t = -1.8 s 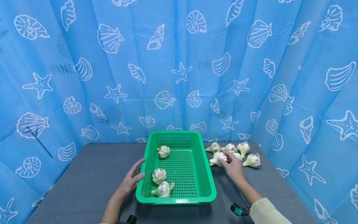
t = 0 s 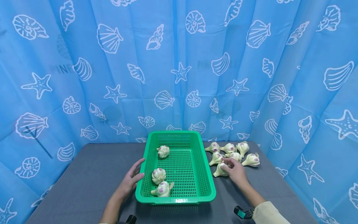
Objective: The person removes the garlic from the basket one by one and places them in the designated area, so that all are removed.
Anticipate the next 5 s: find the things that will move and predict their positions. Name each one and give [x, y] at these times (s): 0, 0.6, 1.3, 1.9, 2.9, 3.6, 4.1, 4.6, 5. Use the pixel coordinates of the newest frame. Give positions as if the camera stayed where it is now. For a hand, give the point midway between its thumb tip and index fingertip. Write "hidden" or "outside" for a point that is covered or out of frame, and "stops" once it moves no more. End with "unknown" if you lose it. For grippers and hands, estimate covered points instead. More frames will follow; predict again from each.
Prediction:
right hand: [226, 163] [230, 157] [226, 142] [215, 132] [196, 132] [184, 138] [178, 141] [171, 145] [167, 149]

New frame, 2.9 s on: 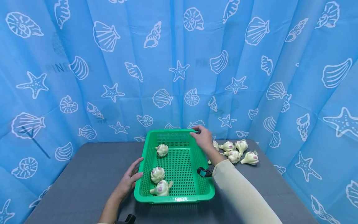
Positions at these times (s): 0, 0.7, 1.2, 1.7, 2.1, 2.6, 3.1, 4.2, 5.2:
white garlic bulb with purple streaks: [162, 150] [162, 150] [162, 150] [162, 150] [162, 150] [161, 150] [160, 153] [165, 160] [170, 149]
right hand: [195, 131] [182, 137] [176, 140] [170, 144] [166, 148] [163, 151] [160, 154] [164, 161] [169, 150]

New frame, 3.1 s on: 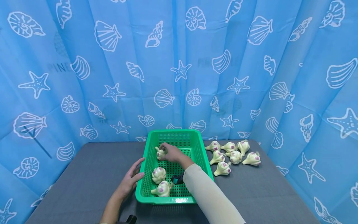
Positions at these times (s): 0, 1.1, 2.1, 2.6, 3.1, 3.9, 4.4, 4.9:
white garlic bulb with purple streaks: [162, 154] [166, 160] [172, 150] [177, 148] [186, 147] [199, 143] [208, 144] [220, 146]
right hand: [162, 154] [165, 161] [171, 151] [176, 149] [184, 146] [198, 142] [206, 142] [219, 143]

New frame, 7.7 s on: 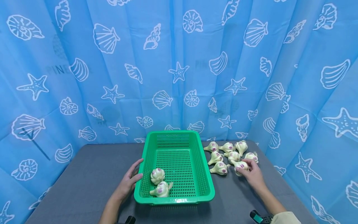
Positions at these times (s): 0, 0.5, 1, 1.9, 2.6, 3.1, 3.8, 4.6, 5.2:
right hand: [243, 163] [243, 165] [242, 167] [241, 167] [242, 162] [243, 154] [228, 138] [198, 133] [183, 142]

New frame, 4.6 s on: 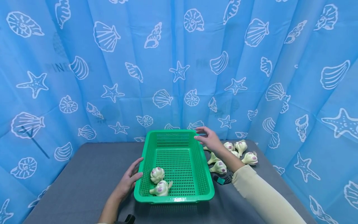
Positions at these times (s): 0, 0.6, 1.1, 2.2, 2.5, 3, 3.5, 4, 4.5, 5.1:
white garlic bulb with purple streaks: [157, 175] [157, 175] [157, 175] [157, 175] [157, 175] [157, 178] [165, 172] [169, 166] [174, 161] [182, 151]
right hand: [198, 133] [183, 142] [172, 149] [157, 169] [155, 174] [156, 178] [164, 173] [169, 168] [174, 163] [181, 153]

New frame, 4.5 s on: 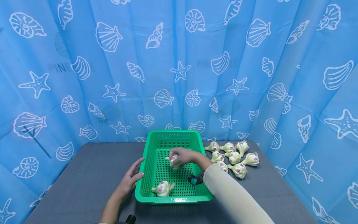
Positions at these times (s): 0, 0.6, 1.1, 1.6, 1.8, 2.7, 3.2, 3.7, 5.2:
white garlic bulb with purple streaks: [175, 161] [183, 151] [188, 147] [196, 144] [201, 143] [219, 147] [231, 154] [238, 158] [255, 161]
right hand: [175, 163] [182, 153] [188, 149] [196, 145] [200, 143] [219, 145] [231, 152] [238, 155] [257, 159]

